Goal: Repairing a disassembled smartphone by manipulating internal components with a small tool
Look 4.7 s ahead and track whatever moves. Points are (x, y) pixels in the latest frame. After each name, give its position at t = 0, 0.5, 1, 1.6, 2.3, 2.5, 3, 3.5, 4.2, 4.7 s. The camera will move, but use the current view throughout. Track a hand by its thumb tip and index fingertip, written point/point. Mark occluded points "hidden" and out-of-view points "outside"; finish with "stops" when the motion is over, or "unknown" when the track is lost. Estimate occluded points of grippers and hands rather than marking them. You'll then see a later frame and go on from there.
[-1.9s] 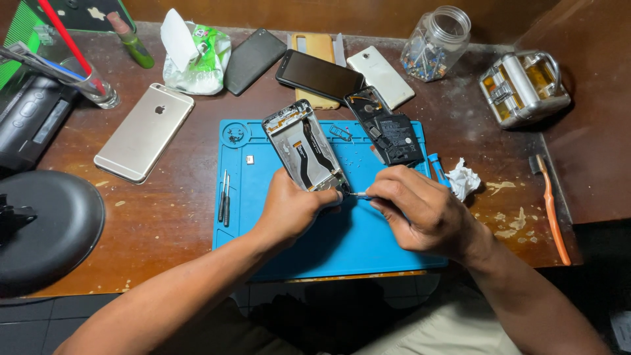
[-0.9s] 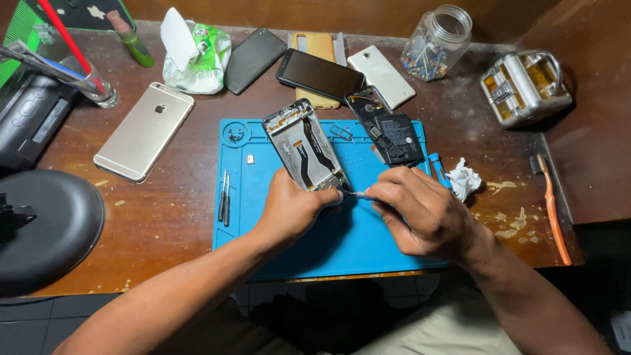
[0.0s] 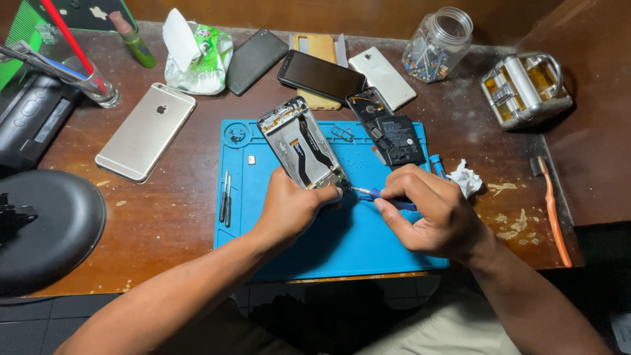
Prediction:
blue-handled screwdriver: (388, 198) (388, 192) (381, 192) (389, 200) (390, 185) (390, 181) (390, 172) (381, 187) (386, 192) (384, 194)
right hand: (378, 198)/(382, 199) (387, 195)/(370, 182) (363, 187)/(362, 182) (360, 186)/(360, 198) (372, 167)/(372, 166) (370, 161)/(370, 159) (379, 161)/(380, 147) (375, 187)/(360, 182) (374, 189)/(365, 185) (373, 191)/(364, 187)

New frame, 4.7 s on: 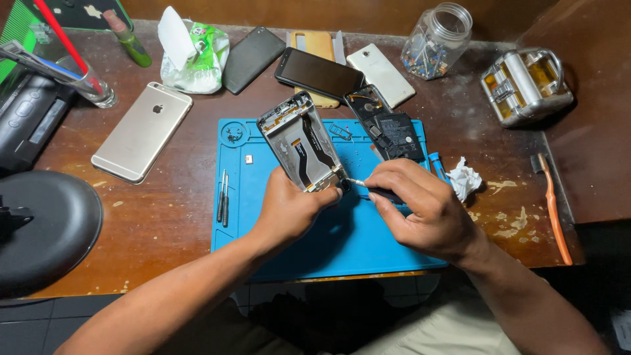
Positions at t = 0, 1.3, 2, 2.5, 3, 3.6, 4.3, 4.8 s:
left hand: (343, 189)/(333, 177) (332, 192)/(323, 195) (333, 190)/(324, 189) stops
right hand: (374, 191)/(364, 187) (361, 189)/(351, 188) (364, 191)/(354, 196) (360, 184)/(357, 173) (373, 185)/(360, 174) (365, 189)/(366, 179) (358, 192)/(363, 176) (371, 187)/(362, 176)

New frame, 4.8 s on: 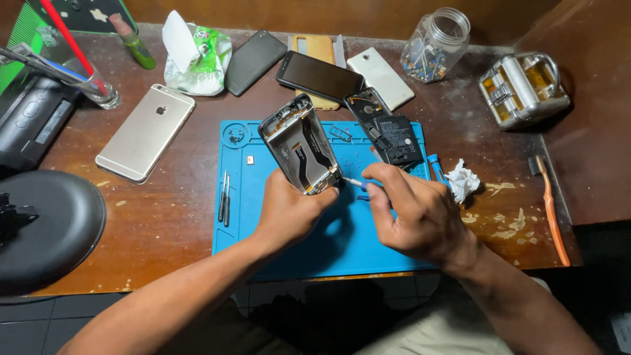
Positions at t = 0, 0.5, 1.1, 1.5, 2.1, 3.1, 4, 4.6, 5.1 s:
disassembled smartphone frame: (300, 146) (298, 146) (298, 146) (299, 145) (283, 139) (285, 139) (293, 145) (332, 160) (342, 241)
blue-handled screwdriver: (379, 191) (370, 188) (377, 190) (374, 192) (400, 190) hidden (390, 185) (425, 158) (409, 188)
left hand: (331, 191)/(322, 190) (331, 188)/(323, 188) (331, 188)/(323, 188) (332, 191)/(324, 188) (328, 170)/(318, 165) (332, 174)/(319, 165) (346, 184)/(333, 173) (368, 250)/(375, 211) (348, 184)/(359, 192)
right hand: (370, 187)/(361, 177) (375, 184)/(364, 172) (360, 194)/(362, 168) (361, 194)/(358, 184) (385, 184)/(395, 186) (367, 163)/(365, 163) (355, 181)/(351, 175) (396, 150)/(389, 148) (372, 193)/(367, 198)

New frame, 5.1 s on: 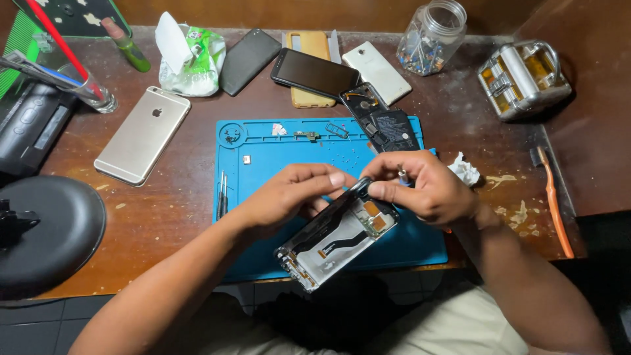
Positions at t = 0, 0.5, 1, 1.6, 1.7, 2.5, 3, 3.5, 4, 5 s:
disassembled smartphone frame: (338, 235) (341, 252) (340, 225) (336, 233) (334, 233) (314, 208) (313, 214) (314, 216) stops
blue-handled screwdriver: (404, 179) (385, 175) (392, 172) (388, 173) (388, 173) (381, 200) (377, 217) stops
thin dark blue pry tool: hidden hidden hidden hidden hidden hidden (376, 189) (358, 158) (364, 162) (361, 163)
left hand: (342, 178)/(354, 185) (351, 213)/(362, 193) (342, 179)/(349, 174) (347, 187)/(354, 184) (345, 185)/(349, 182) (323, 159)/(326, 156) (330, 169)/(335, 165) stops
right hand: (367, 186)/(362, 191) (344, 196)/(351, 168) (359, 181)/(357, 164) (357, 187)/(361, 180) (356, 185)/(359, 178) (357, 221)/(352, 218) (369, 187)/(367, 186) (365, 156)/(353, 155) (353, 161)/(353, 158) (349, 163)/(350, 166)

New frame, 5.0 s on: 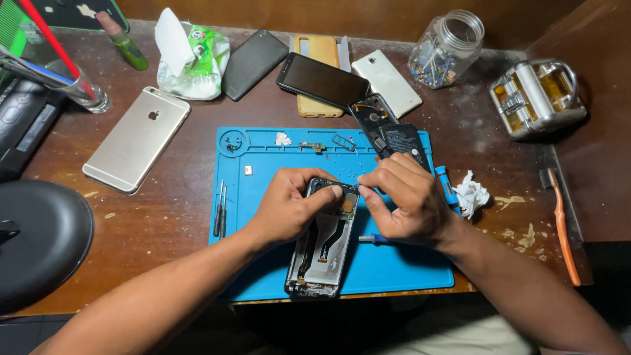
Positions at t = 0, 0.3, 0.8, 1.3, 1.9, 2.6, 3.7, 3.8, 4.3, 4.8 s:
thin dark blue pry tool: (373, 187) (373, 189) (374, 187) (376, 191) (359, 189) (361, 185) (356, 188) (355, 187) (355, 189) hidden

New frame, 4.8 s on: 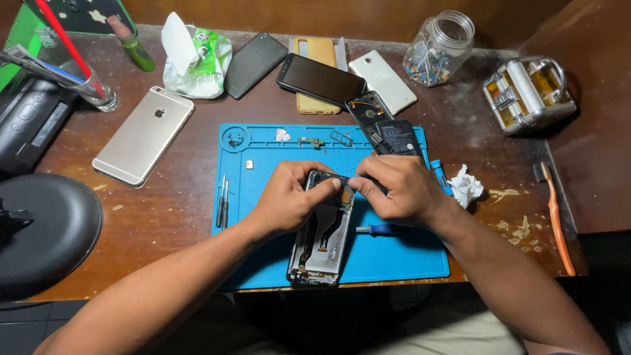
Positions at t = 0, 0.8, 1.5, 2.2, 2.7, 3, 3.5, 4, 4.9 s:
thin dark blue pry tool: hidden hidden (357, 183) (357, 182) (356, 183) (373, 180) (362, 175) (344, 174) (328, 175)
left hand: (339, 182)/(344, 180) (344, 189)/(347, 186) (339, 184)/(343, 184) (340, 185)/(345, 185) (340, 186)/(345, 184) (342, 189)/(346, 186) (344, 188)/(347, 186) (347, 190)/(347, 192) (345, 192)/(337, 199)
right hand: (352, 175)/(362, 183) (356, 182)/(367, 190) (361, 181)/(359, 178) (358, 182)/(358, 180) (358, 181)/(359, 181) (352, 180)/(356, 179) (352, 171)/(348, 170) (338, 172)/(331, 169) (334, 172)/(330, 172)

